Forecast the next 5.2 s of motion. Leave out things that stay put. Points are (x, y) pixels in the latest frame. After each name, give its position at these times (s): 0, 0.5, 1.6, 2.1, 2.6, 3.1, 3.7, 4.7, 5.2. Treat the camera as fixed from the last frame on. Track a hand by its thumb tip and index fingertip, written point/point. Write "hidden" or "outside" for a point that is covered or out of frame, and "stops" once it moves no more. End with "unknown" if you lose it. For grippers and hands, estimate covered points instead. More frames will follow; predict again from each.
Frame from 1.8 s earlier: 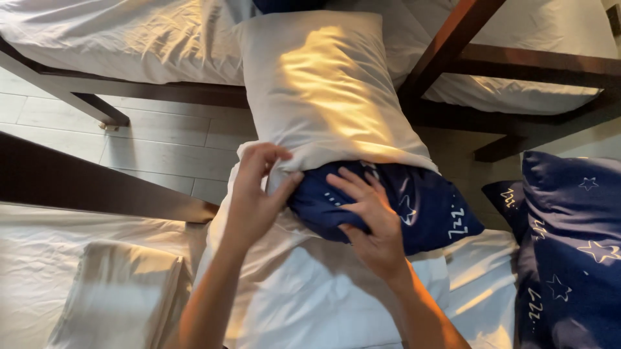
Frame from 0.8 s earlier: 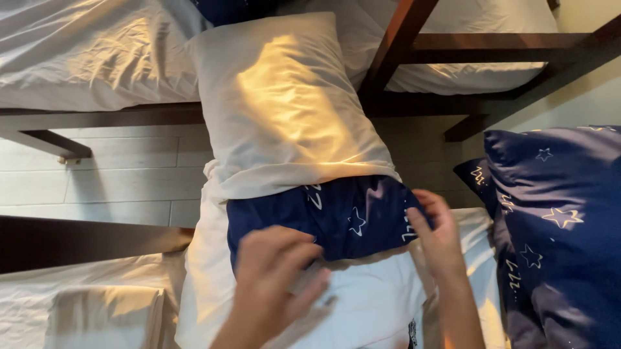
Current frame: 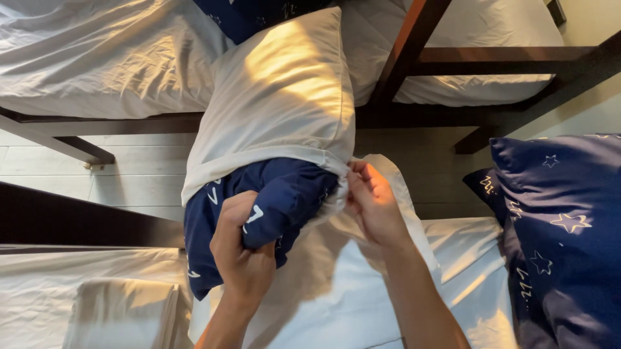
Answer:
white pillowcase: (281, 102) (273, 113) (287, 124) (286, 126) (281, 136) (279, 122) (281, 90) (258, 112) (229, 123)
navy pillow with stars and Zzz print: (257, 213) (280, 234) (322, 246) (338, 229) (333, 245) (322, 237) (313, 197) (308, 224) (293, 232)
left hand: (270, 221)/(261, 204) (318, 271)/(322, 250) (235, 213)/(234, 197) (249, 179)/(264, 180) (259, 189)/(250, 177) (266, 157)/(262, 169) (278, 233)/(235, 203) (228, 176)/(237, 176) (230, 174)/(234, 180)
right hand: (352, 173)/(341, 168) (323, 158)/(332, 136) (236, 295)/(208, 269) (330, 220)/(329, 221) (270, 312)/(264, 292) (301, 312)/(307, 275) (374, 166)/(374, 152) (306, 273)/(277, 254) (283, 316)/(251, 291)

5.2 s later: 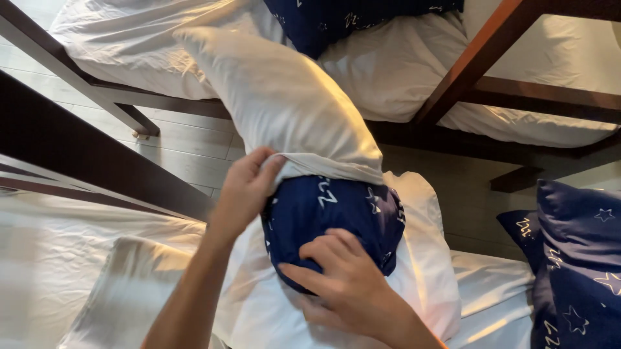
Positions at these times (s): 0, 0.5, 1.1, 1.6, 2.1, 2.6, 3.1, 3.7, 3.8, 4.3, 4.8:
white pillowcase: (289, 111) (282, 112) (309, 106) (309, 95) (307, 106) (299, 106) (301, 110) (309, 96) (302, 94) (266, 132) (233, 129)
navy pillow with stars and Zzz print: (332, 223) (336, 226) (337, 217) (333, 209) (335, 212) (364, 202) (343, 233) (355, 236) (365, 241) (337, 267) (335, 260)
left hand: (281, 159)/(282, 165) (255, 170)/(261, 190) (267, 163)/(263, 160) (311, 129)/(314, 129) (269, 185)/(259, 169) (277, 153)/(283, 161) (325, 183)/(320, 157) (277, 205)/(272, 196) (280, 210)/(268, 197) (246, 183)/(246, 186) (269, 194)/(279, 199)
right hand: (308, 302)/(286, 270) (365, 209)/(376, 193) (355, 224)/(350, 212) (346, 236)/(339, 220) (338, 254)/(343, 214) (378, 211)/(368, 193) (390, 184)/(396, 172) (376, 176)/(383, 159) (362, 204)/(358, 193) (331, 281)/(307, 274) (343, 272)/(357, 214)

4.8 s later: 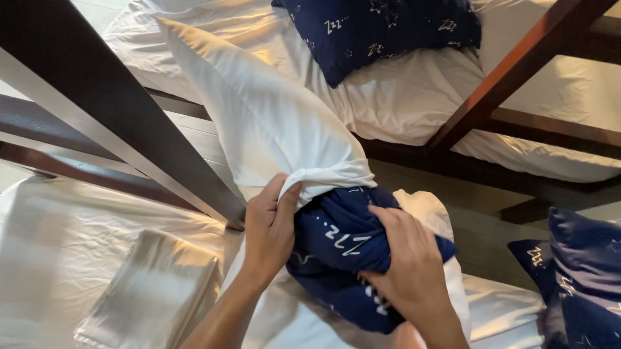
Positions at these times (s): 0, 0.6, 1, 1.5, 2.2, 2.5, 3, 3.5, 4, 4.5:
white pillowcase: (272, 124) (309, 169) (312, 148) (302, 150) (308, 149) (311, 142) (326, 142) (315, 131) (309, 143) (317, 141)
navy pillow with stars and Zzz print: (354, 252) (407, 242) (416, 244) (401, 241) (395, 249) (399, 261) (373, 284) (369, 268) (388, 247) (397, 254)
left hand: (298, 185)/(305, 192) (298, 242)/(293, 223) (334, 236)/(333, 218) (303, 219)/(304, 216) (277, 193)/(275, 192) (345, 214)/(338, 201) (356, 210)/(345, 186) (334, 195)/(327, 172) (282, 207)/(293, 205) (291, 180)/(287, 177)
right hand: (361, 265)/(378, 209) (354, 285)/(341, 264) (343, 305)/(336, 270) (348, 252)/(348, 224) (359, 249)/(365, 227) (333, 291)/(339, 259) (377, 238)/(396, 233) (409, 219)/(418, 209) (318, 285)/(339, 227) (347, 284)/(346, 255)

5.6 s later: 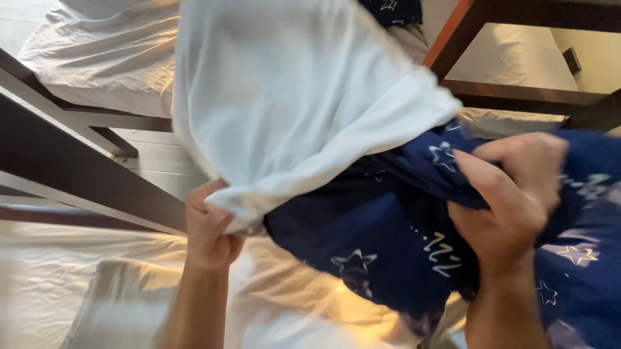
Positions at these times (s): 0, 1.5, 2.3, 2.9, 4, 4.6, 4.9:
white pillowcase: (291, 102) (261, 170) (305, 133) (308, 127) (249, 171) (245, 166) (246, 152)
navy pillow with stars and Zzz print: (417, 223) (368, 264) (404, 246) (380, 263) (398, 215) (378, 221) (385, 216)
left hand: (218, 206)/(233, 193) (264, 211)/(291, 215) (310, 204)/(312, 198) (294, 186)/(281, 158) (295, 257)/(286, 235) (269, 216)/(289, 211) (273, 216)/(281, 221)
right hand: (455, 163)/(455, 154) (349, 250)/(365, 218) (344, 284)/(360, 256) (354, 229)/(380, 209) (333, 282)/(336, 276) (342, 164)/(352, 142) (343, 171)/(354, 157)

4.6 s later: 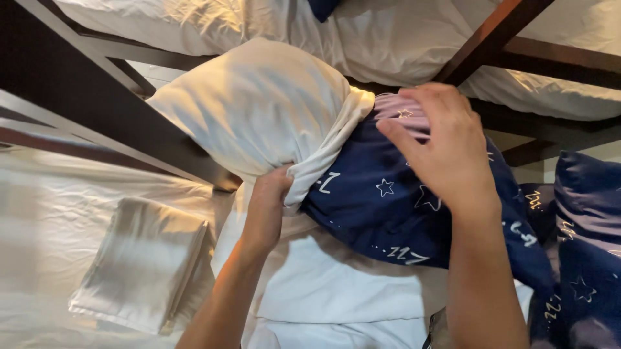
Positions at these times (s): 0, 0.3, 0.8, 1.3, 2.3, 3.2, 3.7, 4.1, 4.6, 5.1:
white pillowcase: (267, 116) (269, 99) (307, 88) (301, 98) (264, 90) (285, 117) (282, 117) (279, 109) (280, 112) (295, 109)
navy pillow with stars and Zzz print: (412, 194) (417, 188) (448, 192) (444, 216) (426, 234) (432, 170) (442, 172) (436, 172) (434, 179) (440, 182)
left hand: (290, 176)/(312, 172) (293, 176)/(301, 182) (331, 196)/(317, 163) (301, 177)/(309, 192) (322, 155)/(322, 157) (324, 181)/(314, 159) (325, 192)/(309, 165) (320, 174)/(306, 149) (294, 175)/(293, 162) (336, 153)/(332, 159)
right hand: (382, 124)/(398, 97) (377, 132)/(391, 116) (365, 191)/(381, 188) (410, 139)/(441, 116) (373, 185)/(391, 148) (355, 229)/(346, 203) (339, 212)/(353, 149) (373, 188)/(357, 158) (380, 218)/(362, 185) (381, 221)/(373, 201)

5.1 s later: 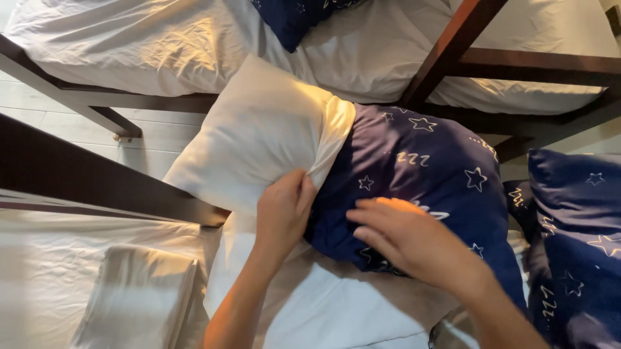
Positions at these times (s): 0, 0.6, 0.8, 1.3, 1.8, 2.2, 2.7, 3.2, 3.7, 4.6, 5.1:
white pillowcase: (267, 141) (260, 140) (265, 133) (270, 140) (268, 135) (266, 135) (287, 77) (252, 135) (246, 153) (236, 163) (266, 132)
navy pillow with stars and Zzz print: (412, 194) (412, 219) (413, 221) (398, 213) (394, 219) (395, 219) (480, 176) (437, 195) (426, 196) (415, 219) (413, 192)
left hand: (310, 177)/(309, 183) (319, 223)/(311, 225) (317, 203)/(304, 185) (281, 203)/(292, 205) (286, 200)/(275, 189) (273, 206)/(277, 215) (278, 199)/(255, 185) (301, 214)/(293, 189) (270, 215)/(282, 201) (257, 195)/(271, 200) (298, 209)/(279, 200)
right hand: (361, 239)/(351, 219) (331, 171)/(328, 158) (338, 125)/(345, 133) (338, 104)/(346, 121) (367, 107)/(363, 103) (377, 121)/(383, 108) (374, 113)/(401, 110) (328, 217)/(337, 211) (327, 232)/(331, 218) (359, 216)/(372, 178) (360, 228)/(369, 221)

